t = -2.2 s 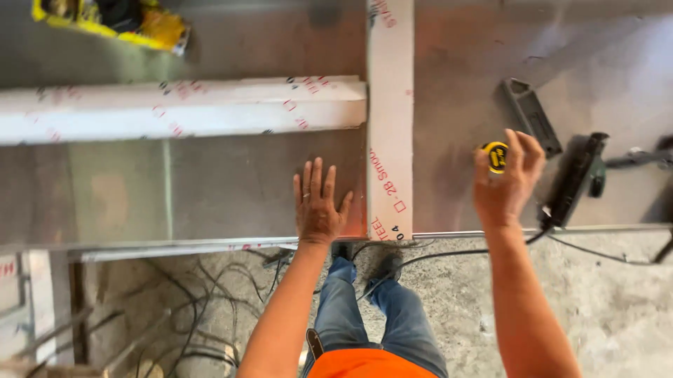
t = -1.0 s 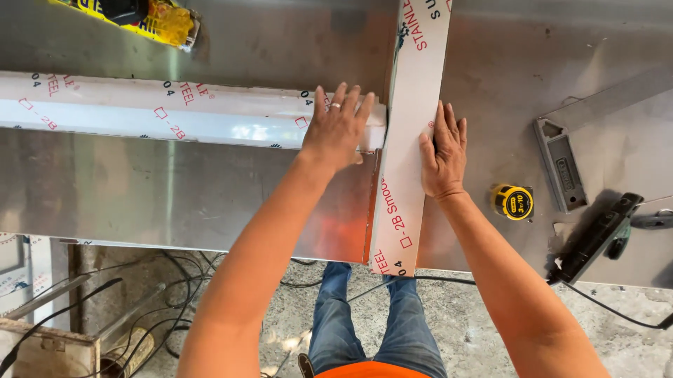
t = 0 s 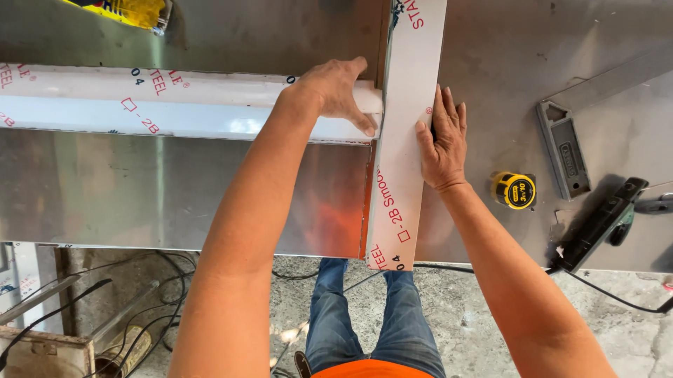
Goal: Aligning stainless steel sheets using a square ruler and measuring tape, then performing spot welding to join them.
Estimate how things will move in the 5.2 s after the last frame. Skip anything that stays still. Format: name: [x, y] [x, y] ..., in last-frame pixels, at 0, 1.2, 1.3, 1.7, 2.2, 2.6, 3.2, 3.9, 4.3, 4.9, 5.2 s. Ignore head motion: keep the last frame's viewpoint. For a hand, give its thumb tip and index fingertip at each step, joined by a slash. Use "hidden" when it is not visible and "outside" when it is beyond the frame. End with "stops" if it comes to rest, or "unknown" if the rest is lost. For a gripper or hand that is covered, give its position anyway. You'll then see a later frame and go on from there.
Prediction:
long folded steel channel with white film: [191, 104] [198, 103] [198, 103] [198, 103] [197, 105] [194, 99] [188, 100] [192, 96] [189, 76] [188, 93] [191, 87]
left hand: [363, 140]/[355, 82] [353, 153]/[359, 84] [352, 154]/[360, 85] [353, 151]/[370, 88] [352, 152]/[373, 92] [352, 152]/[370, 91] [366, 146]/[363, 74] [364, 137]/[358, 77] [378, 103]/[366, 34] [364, 139]/[361, 73] [366, 157]/[354, 110]

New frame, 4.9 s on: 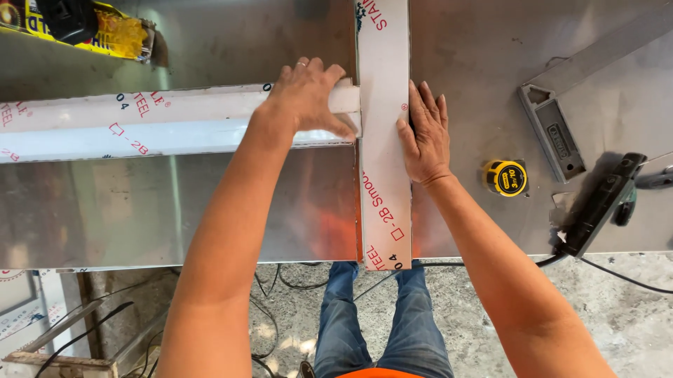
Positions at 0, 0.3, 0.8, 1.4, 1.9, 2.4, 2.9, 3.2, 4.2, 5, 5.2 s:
metal try square: [548, 122] [548, 122] [548, 122] [548, 122] [548, 122] [561, 113] [479, 261] [442, 327] [434, 264] [435, 248] [436, 244]
left hand: [347, 146]/[338, 84] [351, 163]/[333, 120] [389, 209]/[355, 161] [385, 207]/[356, 162] [383, 207]/[354, 162] [382, 207]/[356, 163] [355, 235]/[344, 207] [432, 332]/[439, 318] [414, 275]/[419, 262] [332, 236]/[319, 232] [323, 166]/[296, 133]
right hand: [401, 121]/[412, 82] [402, 120]/[413, 83] [400, 118]/[411, 81] [396, 146]/[414, 107] [358, 251]/[412, 189] [542, 128]/[598, 115] [472, 281]/[493, 264] [447, 348]/[454, 323] [472, 258]/[469, 249] [470, 250]/[468, 240] [472, 246]/[470, 236]

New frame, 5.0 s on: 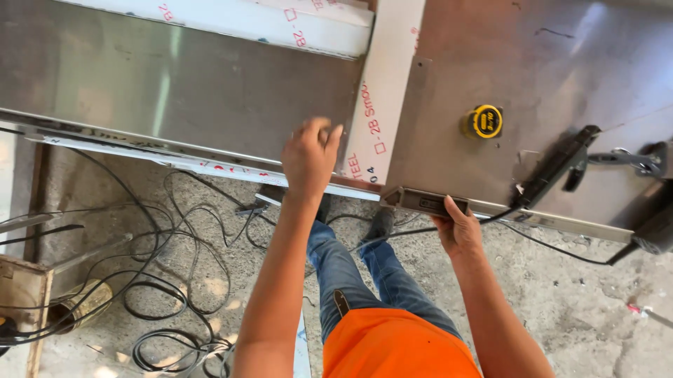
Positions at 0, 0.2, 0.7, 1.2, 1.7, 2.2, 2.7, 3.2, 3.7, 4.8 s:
long folded steel channel with white film: [210, 15] [210, 15] [210, 15] [209, 5] outside outside [165, 81] [156, 135] [174, 123] [174, 123]
metal try square: [417, 201] [418, 199] [419, 208] [419, 207] [436, 215] [462, 172] [441, 186] [442, 187] [432, 168] [432, 168]
left hand: [341, 131]/[329, 126] [340, 78]/[327, 32] [331, 62]/outside [335, 56]/[338, 1] outside outside [337, 117]/[304, 121] [310, 201]/[289, 191] [324, 142]/[318, 92] [342, 117]/[359, 40]
right hand: [450, 200]/[448, 194] [452, 198]/[450, 193] [448, 204]/[450, 201] [450, 201]/[450, 196] [471, 212]/[469, 209] [500, 179]/[502, 175] [479, 189]/[478, 190] [476, 186]/[480, 198] [439, 156]/[456, 143] [391, 124]/[399, 53]

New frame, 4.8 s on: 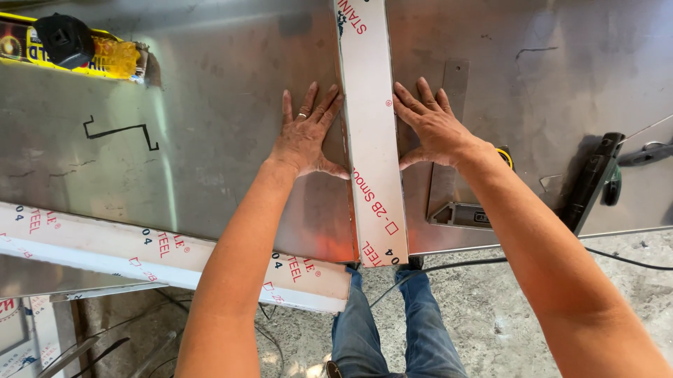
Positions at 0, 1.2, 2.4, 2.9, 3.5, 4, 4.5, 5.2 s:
metal try square: [461, 214] [461, 214] [461, 214] [481, 232] [458, 266] [449, 255] [452, 253] [553, 227]
left hand: [346, 186]/[340, 95] [344, 187]/[337, 95] [456, 204]/[438, 198] [464, 203]/[435, 187] [407, 206]/[402, 189] [406, 182]/[404, 156] [419, 184]/[411, 157] [419, 163]/[421, 137]
right hand: [402, 175]/[390, 94] [404, 175]/[386, 96] [474, 243]/[464, 248] [487, 246]/[467, 248] [467, 268]/[469, 256] [451, 252]/[453, 242] [456, 247]/[458, 241] [548, 245]/[555, 200]

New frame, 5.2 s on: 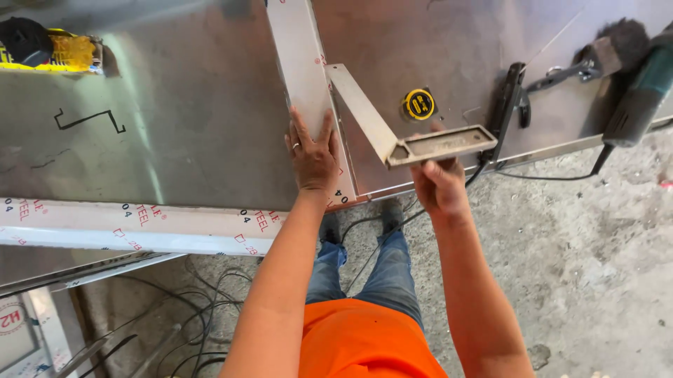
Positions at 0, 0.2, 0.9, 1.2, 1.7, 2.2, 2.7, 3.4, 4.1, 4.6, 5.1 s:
flat steel strip with white film: [306, 84] [306, 84] [306, 84] [306, 84] [306, 84] [306, 84] [306, 84] [308, 102] [303, 97] [303, 95] [302, 73]
metal try square: [429, 148] [434, 24] outside outside outside outside outside outside stops
left hand: [334, 132]/[328, 109] [332, 129]/[326, 103] [333, 114]/[323, 87] [334, 112]/[325, 84] [340, 114]/[323, 84] [346, 123]/[325, 84] [344, 122]/[323, 83] [342, 131]/[323, 96] [341, 129]/[320, 91] [339, 128]/[320, 92] [344, 114]/[326, 76]
right hand: [428, 163]/[430, 129] [451, 29]/[437, 26] outside outside outside outside outside [256, 26]/outside [257, 25]/outside [261, 24]/outside [383, 136]/[381, 139]

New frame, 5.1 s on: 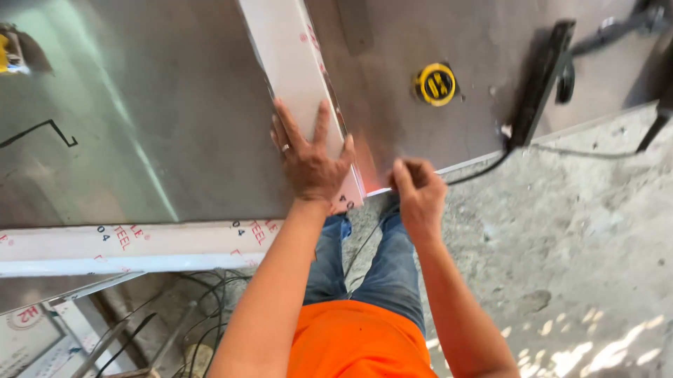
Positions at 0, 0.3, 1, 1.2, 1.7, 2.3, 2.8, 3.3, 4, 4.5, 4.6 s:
flat steel strip with white film: [297, 73] [307, 91] [304, 94] [303, 94] [301, 87] stops
black welding electrode holder: [543, 84] [543, 84] [543, 84] [543, 84] [525, 107] [464, 343] [406, 363] [390, 341] [392, 339] stops
left hand: [350, 139]/[325, 101] [356, 142]/[334, 106] [355, 149]/[334, 115] [353, 150]/[333, 114] [347, 146]/[327, 110] [355, 136]/[335, 102] [353, 132]/[335, 98] [355, 134]/[339, 101] [359, 134]/[342, 100] [360, 139]/[345, 106] [360, 139]/[345, 107]
right hand: [395, 164]/[393, 164] [369, 202]/[365, 195] [363, 201]/[361, 199] [361, 203]/[357, 200] [508, 127]/[548, 121] [446, 367]/[458, 351] outside/[394, 370] [382, 362]/[391, 346] [383, 360]/[391, 346] stops

